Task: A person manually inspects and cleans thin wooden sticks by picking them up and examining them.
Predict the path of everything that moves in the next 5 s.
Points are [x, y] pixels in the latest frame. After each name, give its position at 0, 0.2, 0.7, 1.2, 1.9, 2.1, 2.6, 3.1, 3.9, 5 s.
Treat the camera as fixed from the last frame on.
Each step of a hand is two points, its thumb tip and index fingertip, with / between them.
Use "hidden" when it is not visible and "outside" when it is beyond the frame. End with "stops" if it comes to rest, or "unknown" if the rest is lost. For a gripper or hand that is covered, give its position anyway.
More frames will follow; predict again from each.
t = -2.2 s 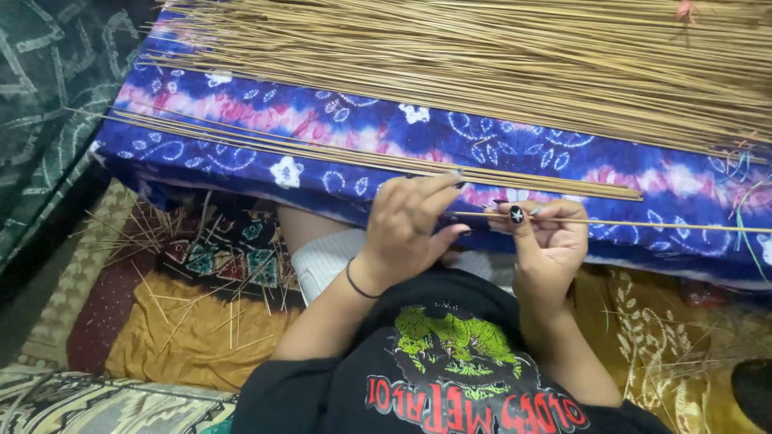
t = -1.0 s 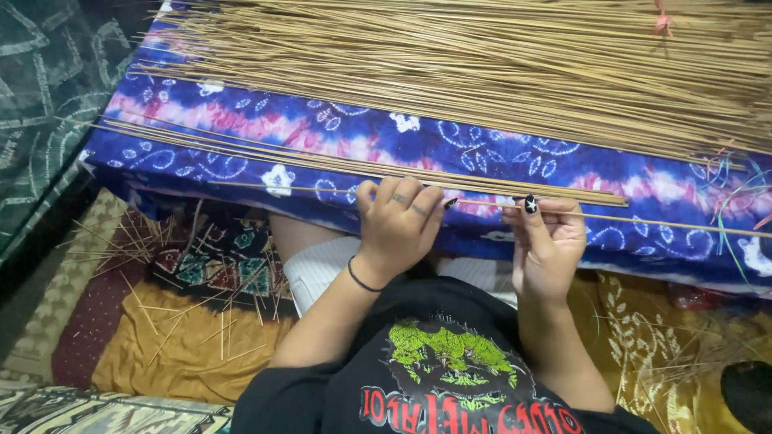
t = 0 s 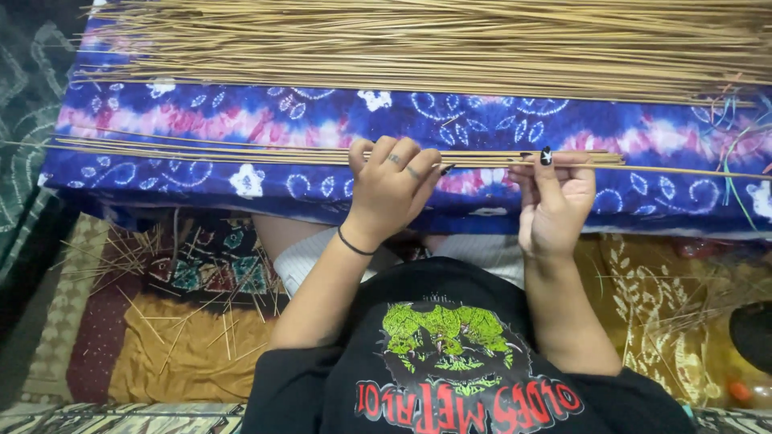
thin wooden stick: [464, 166] [427, 162] [365, 142] hidden hidden hidden hidden hidden hidden hidden
thin wooden stick: hidden hidden hidden hidden hidden hidden [471, 54] [409, 143] [374, 194] [346, 195]
left hand: [440, 167]/[436, 159] [458, 161]/[454, 159] [421, 140]/[426, 136] [440, 152]/[436, 147] [436, 142]/[434, 124] [427, 135]/[423, 121] [435, 129]/[436, 101] [408, 134]/[428, 136] [428, 195]/[415, 195] [417, 194]/[400, 196]
right hand: [546, 156]/[554, 159] [516, 157]/[527, 158] [635, 142]/[701, 139] [580, 147]/[605, 138] [533, 83]/[527, 73] [505, 80]/[513, 71] [529, 37]/[531, 46] [435, 207]/[440, 203] [492, 194]/[508, 197] [524, 193]/[541, 195]

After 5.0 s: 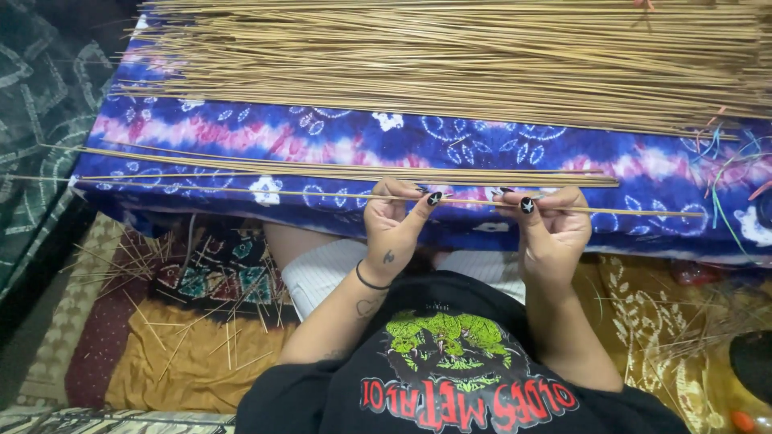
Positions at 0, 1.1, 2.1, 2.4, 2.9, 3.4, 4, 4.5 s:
thin wooden stick: [362, 197] [335, 188] [283, 171] [299, 174] [298, 204] [349, 197] [399, 190] [455, 198]
left hand: [429, 196]/[413, 198] [422, 192]/[412, 189] [414, 182]/[429, 190] [456, 221]/[456, 202] [441, 197]/[443, 196] [460, 196]/[454, 194] [453, 190]/[454, 189] [456, 200]/[448, 194]
right hand: [529, 201]/[545, 203] [536, 206]/[549, 208] [563, 196]/[556, 194] [605, 189]/[588, 185] [582, 188]/[575, 180] [542, 199]/[550, 199] [512, 199]/[525, 197] [528, 196]/[539, 198]

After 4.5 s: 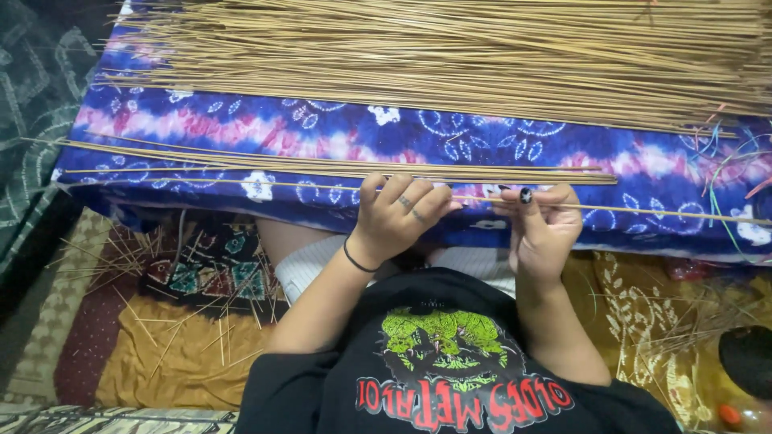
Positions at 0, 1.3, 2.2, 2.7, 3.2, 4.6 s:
thin wooden stick: [452, 197] [509, 212] [551, 204] [580, 214] [566, 210] [513, 186]
left hand: [455, 199]/[446, 194] [455, 213]/[444, 207] [426, 196]/[418, 194] [437, 208]/[432, 204] [421, 204]/[429, 199] [435, 171]/[416, 174]
right hand: [527, 195]/[537, 197] [498, 204]/[506, 209] [526, 193]/[537, 195] [488, 200]/[499, 202] [496, 198]/[507, 200] [479, 177]/[487, 180]

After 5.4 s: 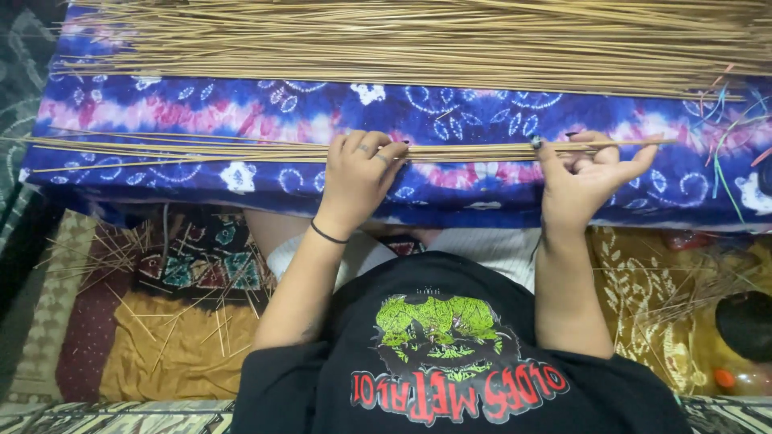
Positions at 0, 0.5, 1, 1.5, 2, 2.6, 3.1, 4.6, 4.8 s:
small bundle of wooden sticks: [326, 153] [326, 154] [324, 154] [324, 155] [321, 152] [325, 151] [329, 149] [312, 139] [311, 138]
left hand: [406, 154]/[401, 149] [393, 160]/[390, 151] [385, 163]/[375, 147] [394, 160]/[387, 151] [396, 150]/[394, 155] [409, 157]/[401, 156] [411, 148]/[405, 152] [460, 152]/[464, 140] [443, 178]/[440, 135]
right hand: [548, 142]/[653, 144] [588, 140]/[615, 121] [601, 163]/[605, 131] [606, 164]/[598, 139] [603, 164]/[598, 145] [487, 65]/[483, 64] [645, 127]/[613, 116] [576, 167]/[577, 156] [577, 160]/[580, 151]

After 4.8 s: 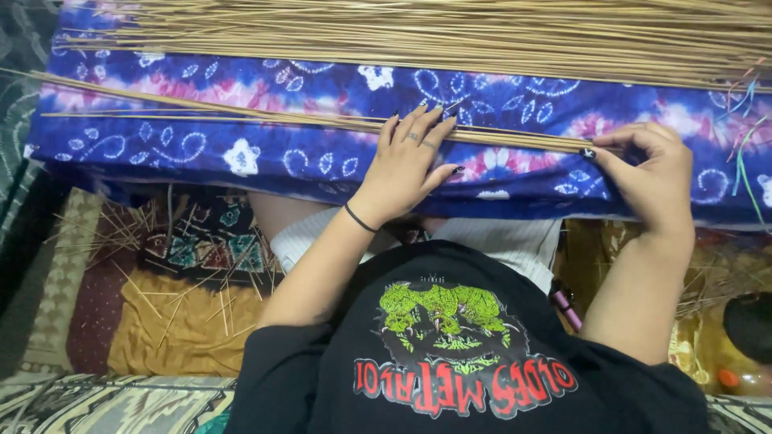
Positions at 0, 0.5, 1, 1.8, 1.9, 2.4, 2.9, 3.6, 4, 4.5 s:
thin wooden stick: hidden hidden hidden hidden hidden outside [405, 40] [391, 173] [355, 181] [336, 182]
left hand: [455, 166]/[454, 121] [456, 178]/[463, 135] [448, 169]/[452, 122] [422, 124]/[420, 109] [421, 125]/[420, 107] [420, 126]/[416, 104] [427, 128]/[418, 87] [437, 182]/[436, 163] [418, 178]/[417, 190] [433, 187]/[435, 183]
right hand: [596, 151]/[600, 142] [554, 151]/[558, 137] [516, 136]/[512, 135] [502, 53]/[509, 32] [498, 46]/[502, 40] outside [477, 44]/[478, 51] [487, 185]/[494, 190] [520, 175]/[533, 160] [509, 184]/[521, 187]

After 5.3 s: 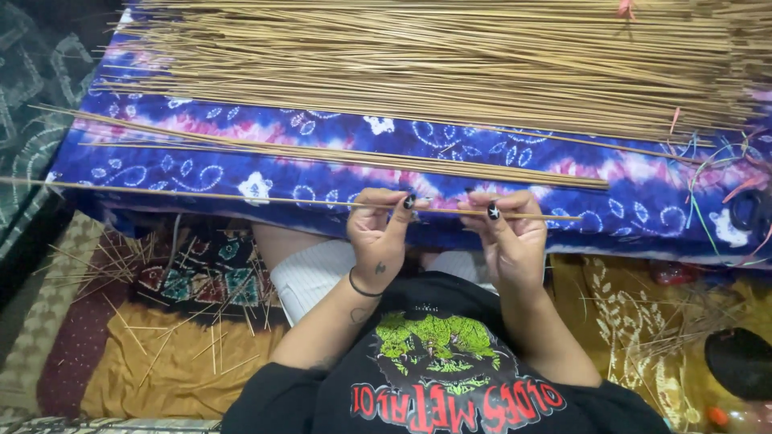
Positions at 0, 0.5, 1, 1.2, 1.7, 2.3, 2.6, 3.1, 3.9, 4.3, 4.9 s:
thin wooden stick: [296, 200] [279, 201] [263, 190] [267, 187] [262, 189] [263, 207] [264, 200] [309, 183] [329, 196] [353, 198] [409, 202]
left hand: [410, 199]/[405, 201] [438, 210]/[422, 203] [433, 198]/[419, 199] [432, 193]/[420, 193] [426, 200]/[418, 200] [420, 201]/[413, 203] [412, 199]/[410, 195] [420, 194]/[416, 193] [412, 194]/[411, 190] [421, 197]/[417, 196] [398, 190]/[396, 186]
right hand: [493, 206]/[502, 206] [505, 207]/[512, 209] [495, 204]/[504, 204] [502, 204]/[507, 203] [535, 205]/[514, 198] [541, 208]/[522, 204] [542, 206]/[528, 202] [509, 212]/[514, 209] [522, 205]/[527, 208] stops

